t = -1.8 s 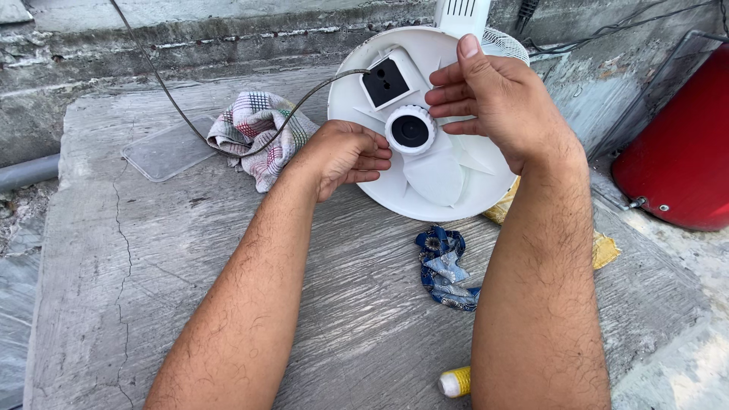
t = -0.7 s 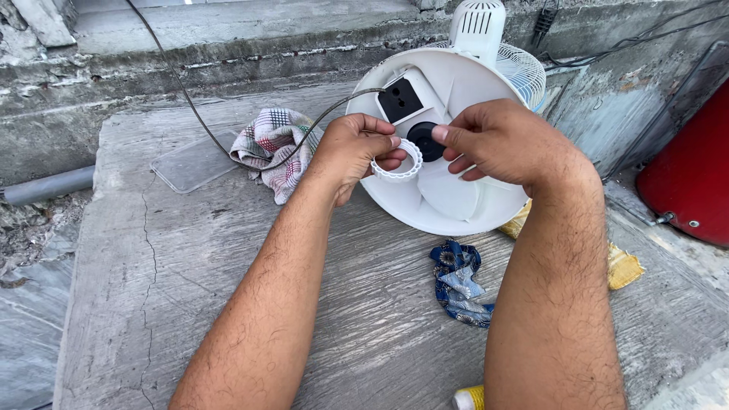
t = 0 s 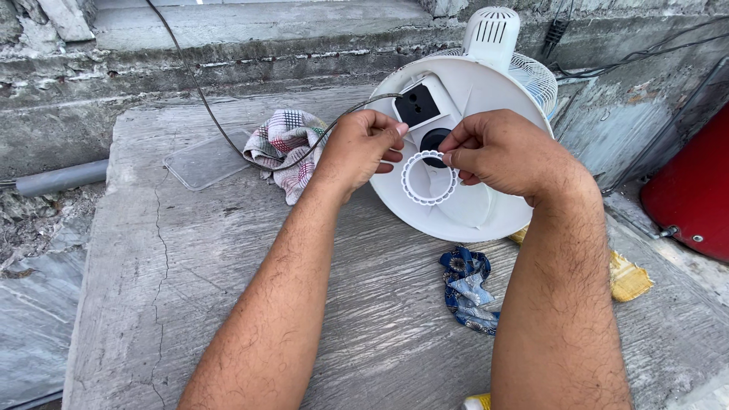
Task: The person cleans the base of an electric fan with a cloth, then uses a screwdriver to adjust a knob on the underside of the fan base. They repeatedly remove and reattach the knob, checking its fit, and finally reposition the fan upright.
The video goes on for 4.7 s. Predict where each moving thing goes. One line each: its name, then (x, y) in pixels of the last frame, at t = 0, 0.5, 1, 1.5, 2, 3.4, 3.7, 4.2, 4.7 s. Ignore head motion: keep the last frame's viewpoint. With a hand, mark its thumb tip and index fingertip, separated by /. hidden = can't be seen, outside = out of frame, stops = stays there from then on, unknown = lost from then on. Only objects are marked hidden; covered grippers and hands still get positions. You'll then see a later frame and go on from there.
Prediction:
white electric fan: (465, 134) (465, 134) (465, 134) (465, 134) (465, 134) (461, 143) (458, 144) (457, 156) (463, 151)
white plastic ring knob: (429, 178) (413, 158) (465, 391) (400, 332) (349, 284) hidden hidden hidden hidden
yellow and white screwdriver: (478, 403) (478, 403) (528, 391) (450, 298) (396, 291) (388, 286) stops
left hand: (405, 129)/(401, 134) (430, 121)/(430, 140) (499, 405)/(476, 368) (439, 295)/(413, 297) (379, 286)/(369, 263) (431, 159)/(418, 156) (429, 158)/(420, 156) (436, 167)/(420, 159) (447, 162)/(401, 137)
right hand: (448, 161)/(445, 158) (465, 122)/(464, 118) (534, 127)/(531, 124) (458, 282)/(448, 297) (392, 278)/(398, 293) (455, 164)/(467, 149) (453, 171)/(467, 141) (453, 181)/(473, 144) (471, 178)/(479, 152)

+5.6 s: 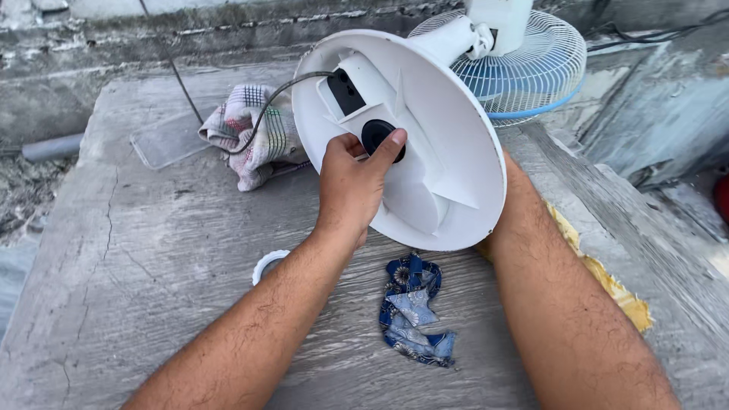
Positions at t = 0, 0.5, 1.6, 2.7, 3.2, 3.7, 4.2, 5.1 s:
white electric fan: (427, 114) (420, 116) (422, 124) (399, 133) (402, 136) (399, 134) (398, 134) (405, 135)
white plastic ring knob: (272, 270) (272, 270) (272, 270) (378, 146) (385, 151) stops
yellow and white screwdriver: hidden hidden (323, 304) (351, 304) stops
left hand: (396, 139)/(368, 144) (408, 138)/(379, 149) (351, 260)/(332, 244) (389, 165)/(342, 144) (353, 158)/(351, 148) (350, 150)/(350, 153) (347, 145)/(343, 148) (347, 151)/(350, 151)
right hand: (426, 125)/(419, 136) (379, 126)/(372, 140) (457, 106)/(435, 122) (386, 187)/(386, 136) (377, 193)/(382, 136) (384, 186)/(388, 136) (382, 191)/(392, 157) (384, 189)/(375, 143)

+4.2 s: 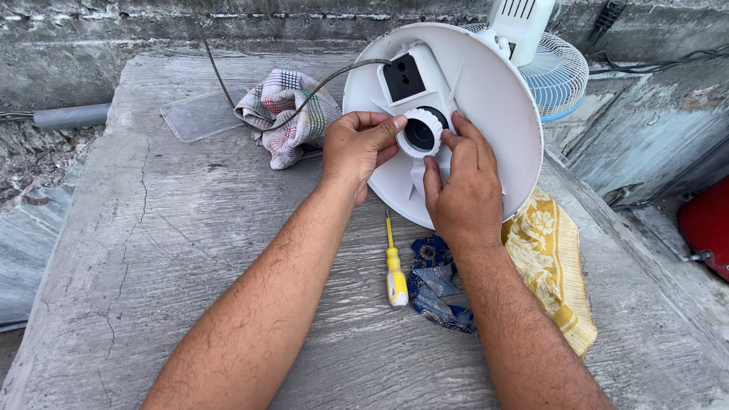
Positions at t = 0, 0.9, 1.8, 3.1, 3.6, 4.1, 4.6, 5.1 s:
left hand: (404, 119)/(396, 123) (400, 126)/(401, 126) (403, 120)/(396, 125) (393, 112)/(391, 118) (404, 120)/(397, 129) (406, 125)/(404, 135) (402, 134)/(403, 135) (406, 120)/(402, 119)
right hand: (433, 162)/(449, 131) (435, 160)/(439, 116) (432, 163)/(451, 134) (433, 167)/(449, 124) (437, 161)/(448, 141) (438, 162)/(445, 120) (440, 158)/(446, 121) (434, 161)/(451, 130)

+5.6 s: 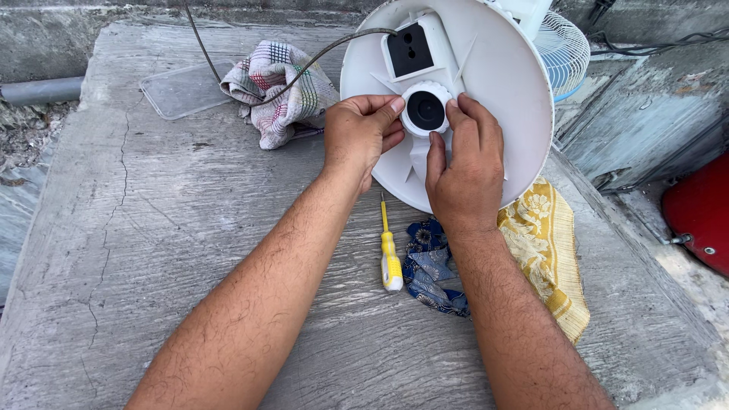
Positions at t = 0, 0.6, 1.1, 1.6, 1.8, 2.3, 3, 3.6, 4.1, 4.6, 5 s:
white electric fan: (458, 93) (462, 92) (470, 85) (466, 86) (466, 79) (470, 73) (477, 82) (465, 84) (448, 83) stops
white plastic ring knob: (426, 109) (413, 121) (400, 126) (405, 142) (415, 128) (419, 120) (400, 120) (414, 108) stops
left hand: (399, 102)/(403, 106) (405, 112)/(406, 114) (394, 114)/(404, 106) (409, 139)/(387, 108) (450, 121)/(408, 89) (456, 117)/(414, 83) (413, 88)/(399, 76) (402, 83)/(397, 66) (392, 109)/(394, 96) (390, 110)/(394, 101) (389, 115)/(392, 105)
right hand: (436, 138)/(452, 107) (431, 145)/(447, 105) (556, 68)/(546, 72) (441, 78)/(427, 89) (431, 76)/(415, 87) (426, 73)/(407, 84) (496, 61)/(471, 73) (416, 146)/(440, 78) (435, 122)/(432, 95) (435, 128)/(443, 103) (432, 125)/(434, 92)

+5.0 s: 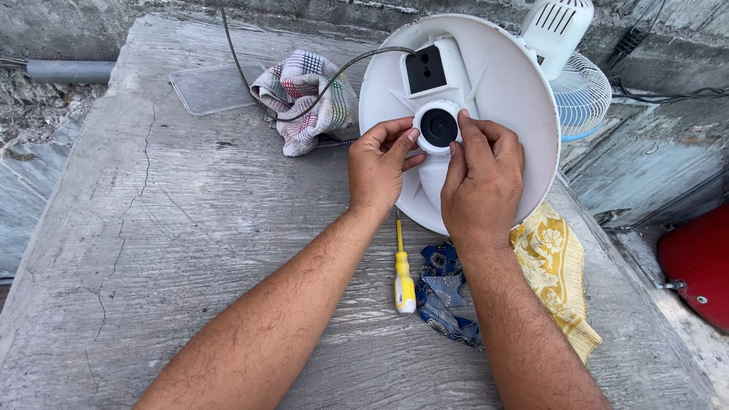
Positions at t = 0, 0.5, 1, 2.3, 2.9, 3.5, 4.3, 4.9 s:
left hand: (413, 132)/(417, 123) (415, 136)/(415, 129) (412, 121)/(415, 107) (416, 119)/(415, 102) (416, 118)/(416, 104) (420, 114)/(420, 112) (425, 122)/(421, 119) (423, 113)/(422, 106)
right hand: (456, 147)/(463, 115) (451, 143)/(451, 108) (452, 149)/(465, 135) (450, 153)/(469, 134) (446, 156)/(465, 130) (442, 157)/(461, 129) (436, 162)/(459, 105) (439, 152)/(464, 113)

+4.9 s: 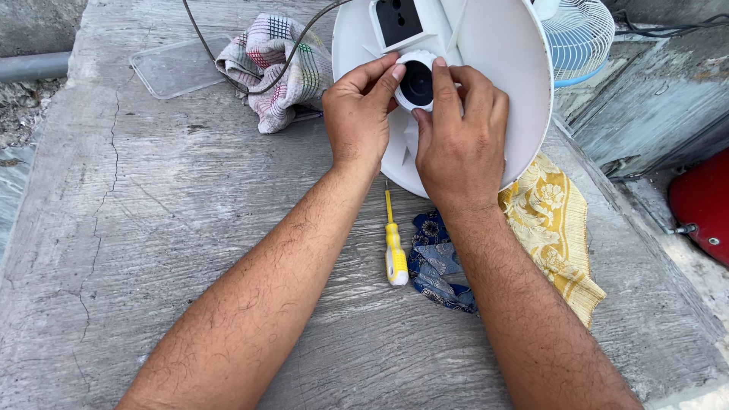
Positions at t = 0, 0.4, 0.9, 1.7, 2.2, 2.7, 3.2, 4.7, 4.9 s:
white electric fan: (456, 68) (457, 64) (457, 62) (445, 58) (434, 61) (433, 62) (437, 64) stops
white plastic ring knob: (418, 82) (419, 80) (419, 83) (406, 67) (394, 71) (400, 71) (412, 75) (423, 81) (417, 89)
left hand: (398, 69)/(398, 62) (402, 82)/(397, 76) (406, 81)/(399, 77) (387, 101)/(362, 94) (360, 99)/(349, 81) (358, 101)/(358, 90) (358, 103)/(356, 91) (397, 81)/(398, 70) (400, 74)/(401, 78)
right hand: (420, 113)/(442, 63) (420, 113)/(432, 48) (414, 119)/(443, 61) (411, 108)/(411, 25) (395, 110)/(391, 31) (404, 113)/(394, 38) (382, 102)/(440, 74) (410, 118)/(454, 69) (407, 120)/(447, 100)

